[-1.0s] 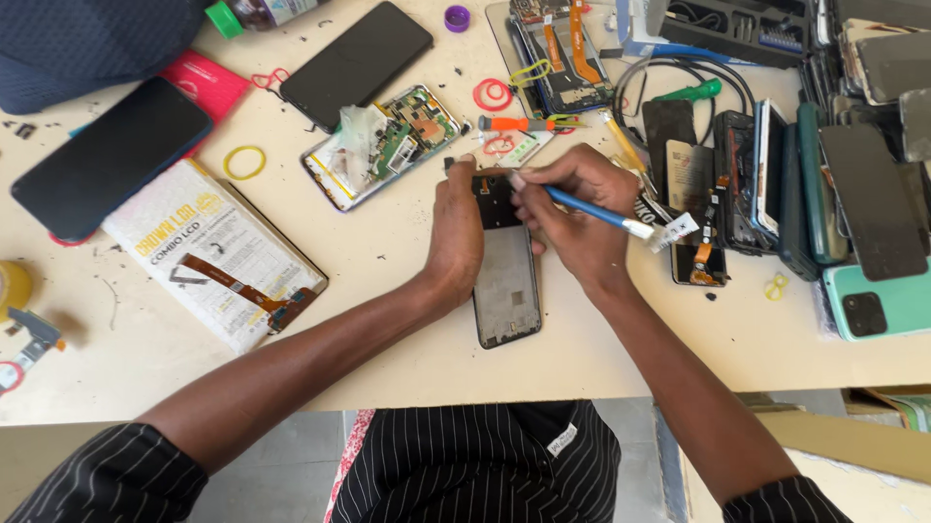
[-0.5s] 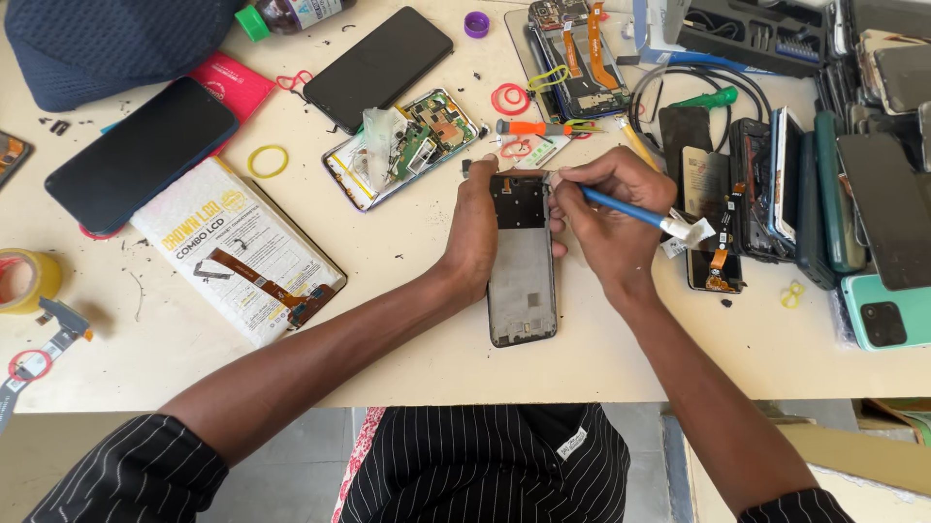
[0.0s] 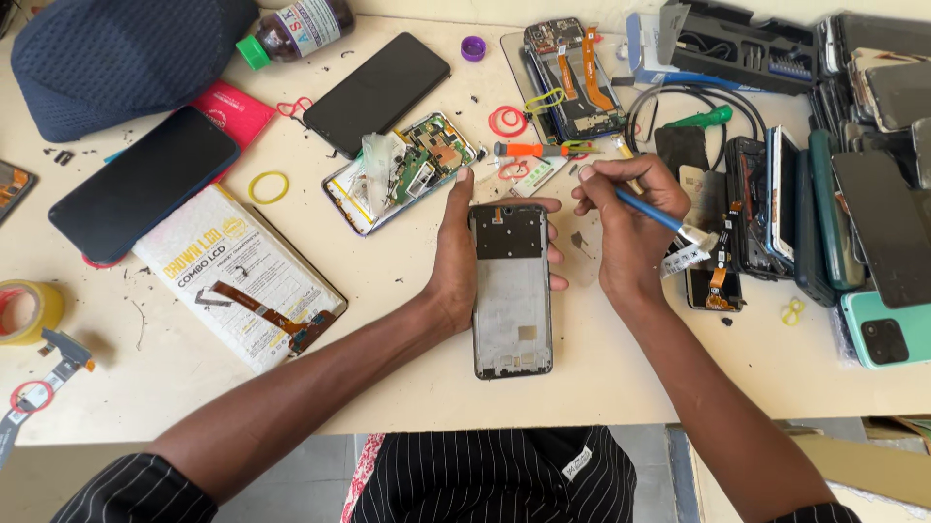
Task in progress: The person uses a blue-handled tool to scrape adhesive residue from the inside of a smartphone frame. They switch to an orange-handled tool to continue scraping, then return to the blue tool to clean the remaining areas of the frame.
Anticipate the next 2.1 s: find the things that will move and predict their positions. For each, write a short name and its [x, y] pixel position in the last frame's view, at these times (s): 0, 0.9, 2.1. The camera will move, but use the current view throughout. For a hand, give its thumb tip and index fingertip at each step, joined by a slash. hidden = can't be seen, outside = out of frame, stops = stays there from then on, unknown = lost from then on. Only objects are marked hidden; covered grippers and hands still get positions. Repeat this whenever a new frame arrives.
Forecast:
smartphone frame: [511, 291] [507, 265] [524, 265]
blue-handled scraping tool: [649, 211] [634, 221] [602, 261]
left hand: [460, 170]/[557, 207] [460, 170]/[526, 172] [500, 188]/[578, 246]
right hand: [586, 174]/[598, 175] [593, 171]/[581, 164] [537, 222]/[534, 211]

